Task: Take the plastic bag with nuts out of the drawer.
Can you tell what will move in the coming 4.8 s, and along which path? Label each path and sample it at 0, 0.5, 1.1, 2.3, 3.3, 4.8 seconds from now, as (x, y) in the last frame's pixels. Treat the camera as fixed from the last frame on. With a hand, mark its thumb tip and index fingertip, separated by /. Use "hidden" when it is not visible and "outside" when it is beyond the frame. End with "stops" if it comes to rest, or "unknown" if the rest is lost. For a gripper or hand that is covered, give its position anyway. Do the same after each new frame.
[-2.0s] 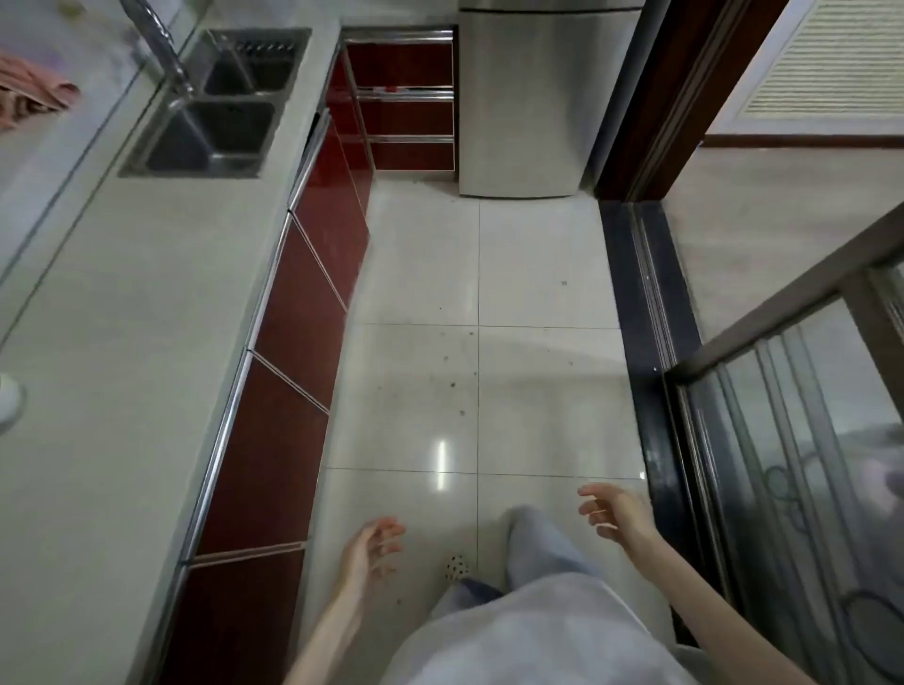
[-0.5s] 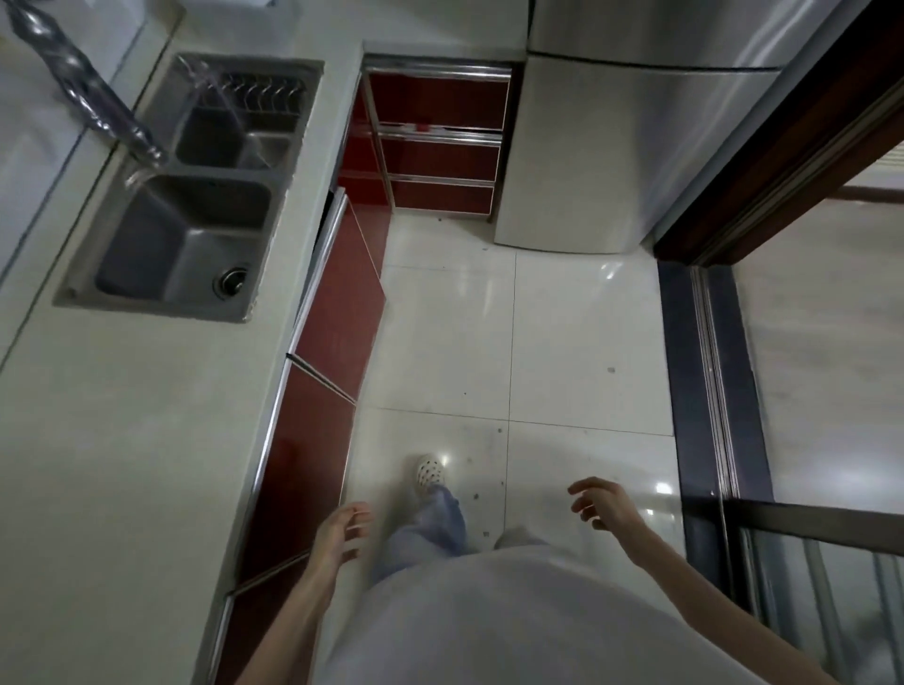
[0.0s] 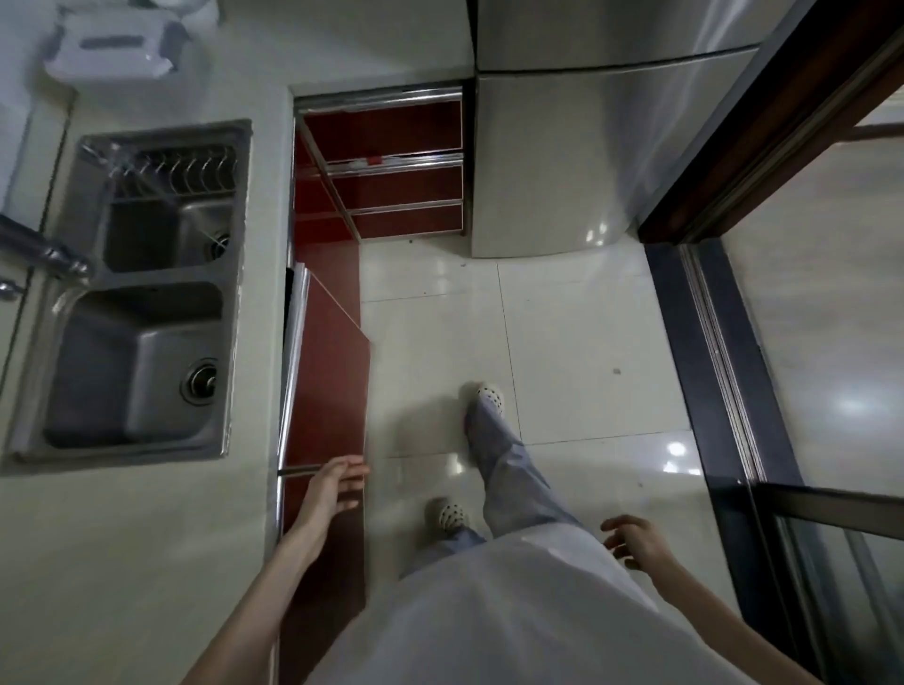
left hand: (345, 468)/(363, 461) (348, 353)/(362, 348) (312, 217)/(323, 211) (357, 171)/(364, 171) (351, 170)/(363, 181) (355, 220)/(359, 218)
right hand: (624, 539)/(603, 536) (576, 315)/(554, 316) (478, 183)/(460, 188) (426, 158)/(415, 155) (422, 169)/(417, 163) (382, 195)/(376, 173)

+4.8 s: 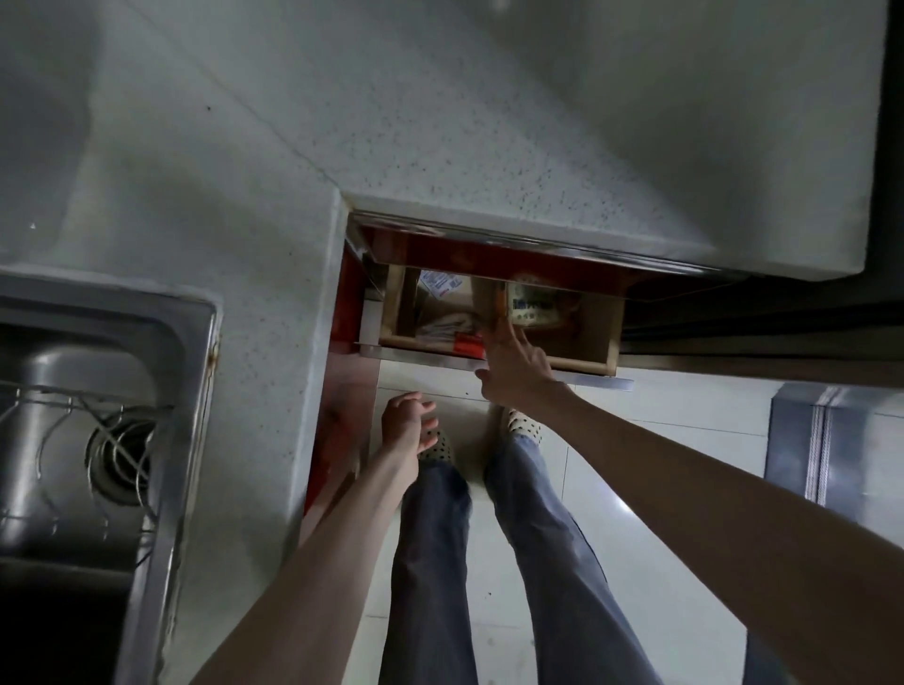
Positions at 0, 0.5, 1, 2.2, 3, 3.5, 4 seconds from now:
clear plastic bag of nuts: (455, 336) (456, 334) (523, 413) outside outside outside outside
left hand: (418, 414)/(422, 393) (407, 446)/(414, 423) (420, 588)/(433, 563) outside outside outside outside
right hand: (480, 373)/(476, 316) (483, 348)/(485, 337) (554, 420)/(542, 404) outside outside outside outside

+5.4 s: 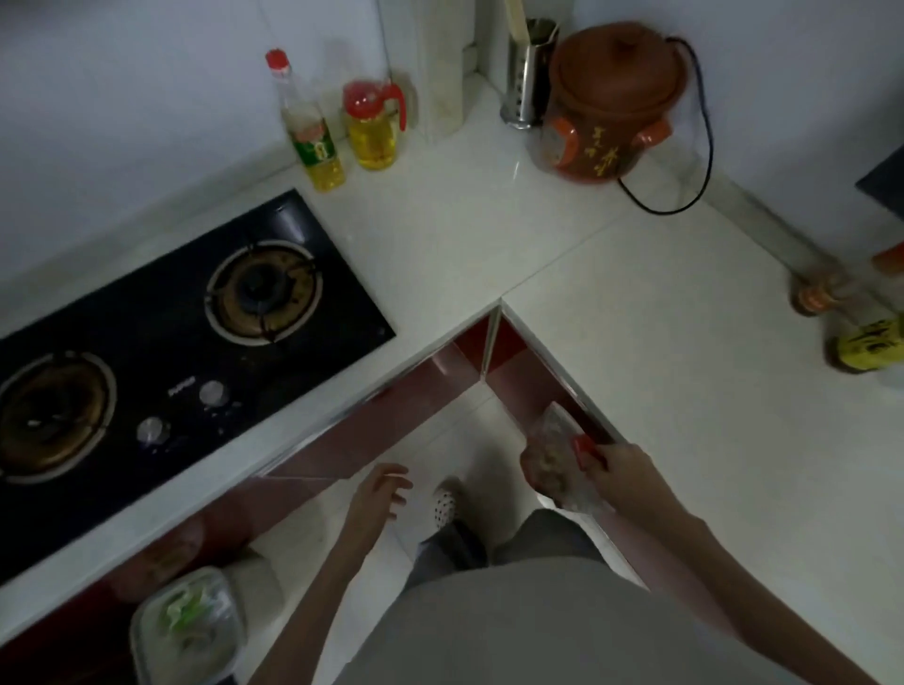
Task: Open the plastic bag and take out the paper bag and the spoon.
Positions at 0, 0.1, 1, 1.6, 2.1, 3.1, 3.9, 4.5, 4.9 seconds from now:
clear plastic bag of nuts: (558, 463) (540, 428) (488, 258) (492, 252) (471, 226) (461, 241) (445, 252) (446, 203) (445, 229)
left hand: (396, 482)/(409, 475) (402, 442)/(414, 438) (499, 189)/(492, 199) (507, 168)/(500, 195) (468, 130)/(475, 157) (448, 181)/(440, 206) (422, 206)/(423, 202) (395, 149)/(396, 138) (400, 171)/(396, 161)
right hand: (581, 448)/(589, 468) (564, 410)/(573, 437) (499, 206)/(497, 220) (503, 198)/(501, 209) (482, 153)/(476, 171) (448, 184)/(465, 205) (446, 193)/(457, 210) (464, 141)/(479, 149) (469, 160)/(483, 172)

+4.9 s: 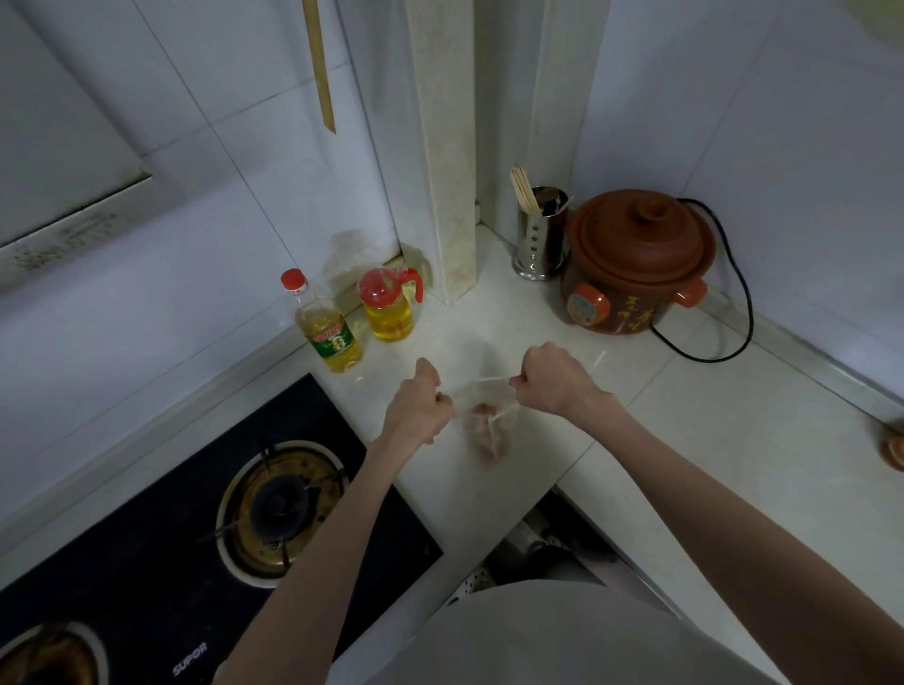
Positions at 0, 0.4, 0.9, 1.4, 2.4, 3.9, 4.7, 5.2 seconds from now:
small brown paper bag: hidden hidden hidden outside outside outside (719, 486) (581, 469)
left hand: (440, 394)/(435, 383) (437, 401)/(432, 388) (469, 401)/(455, 386) (610, 432)/(622, 428) (812, 486)/(831, 492) (885, 514)/(894, 495) (698, 451)/(723, 460) (577, 438)/(576, 472)
right hand: (517, 376)/(533, 385) (521, 381)/(536, 389) (535, 386)/(552, 420) (693, 519)/(674, 524) outside (901, 507)/(899, 533) (684, 432)/(698, 465) (578, 424)/(587, 459)

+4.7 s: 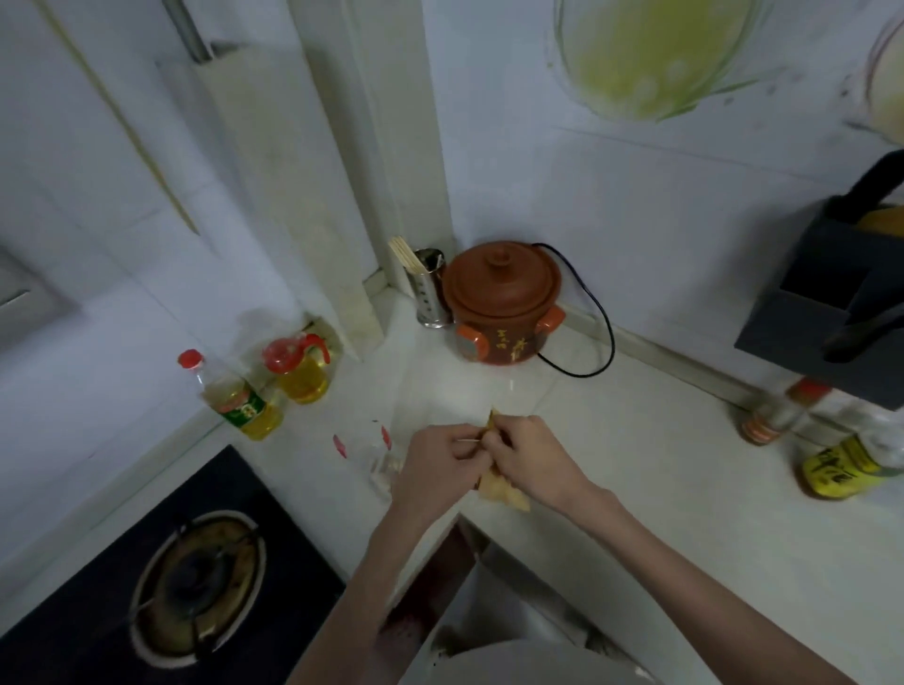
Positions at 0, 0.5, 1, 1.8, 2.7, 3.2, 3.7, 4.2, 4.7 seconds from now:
small brown paper bag: (500, 469) (386, 473) (364, 487) (385, 443) (421, 431) (491, 418) (630, 411) (698, 422) (667, 430)
left hand: (493, 445)/(507, 447) (397, 451)/(391, 478) (378, 468)/(374, 497) (399, 435)/(401, 391) (435, 440)/(439, 393) (517, 442)/(505, 389) (635, 428)/(642, 392) (693, 443)/(707, 403) (670, 447)/(680, 404)
right hand: (488, 431)/(499, 457) (397, 439)/(404, 466) (388, 450)/(390, 479) (394, 420)/(411, 439) (457, 427)/(462, 448) (516, 412)/(524, 440) (837, 418)/(818, 416) (900, 322)/(873, 314) (867, 318)/(850, 308)

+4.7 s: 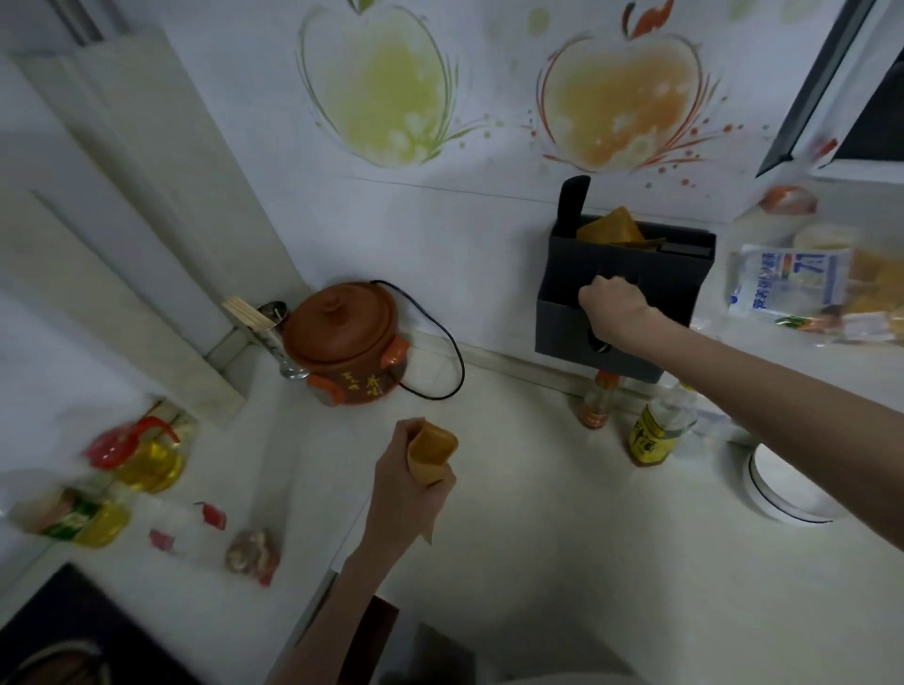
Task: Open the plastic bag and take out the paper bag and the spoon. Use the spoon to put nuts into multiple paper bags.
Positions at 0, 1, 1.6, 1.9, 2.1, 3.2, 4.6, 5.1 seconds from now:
clear plastic bag of nuts: (223, 545) (223, 545) (223, 545) (223, 545) (223, 545) (252, 537) stops
small brown paper bag: (429, 458) (324, 503) (112, 652) (97, 651) (130, 620) (211, 560) (214, 563) (204, 571)
metal spoon: (599, 331) (570, 323) (280, 546) (169, 522) (189, 522) (274, 522) (278, 534) (273, 535)
left hand: (448, 469)/(440, 430) (347, 511)/(329, 475) (142, 647)/(108, 617) (121, 651)/(99, 620) (147, 623)/(135, 593) (226, 548)/(221, 535) (226, 552)/(228, 539) (220, 560)/(218, 549)
right hand: (604, 314)/(596, 306) (565, 331)/(596, 311) (291, 527)/(297, 519) (156, 510)/(174, 496) (150, 519)/(152, 512) (314, 514)/(296, 515) (279, 549)/(294, 534) (283, 542)/(285, 519)

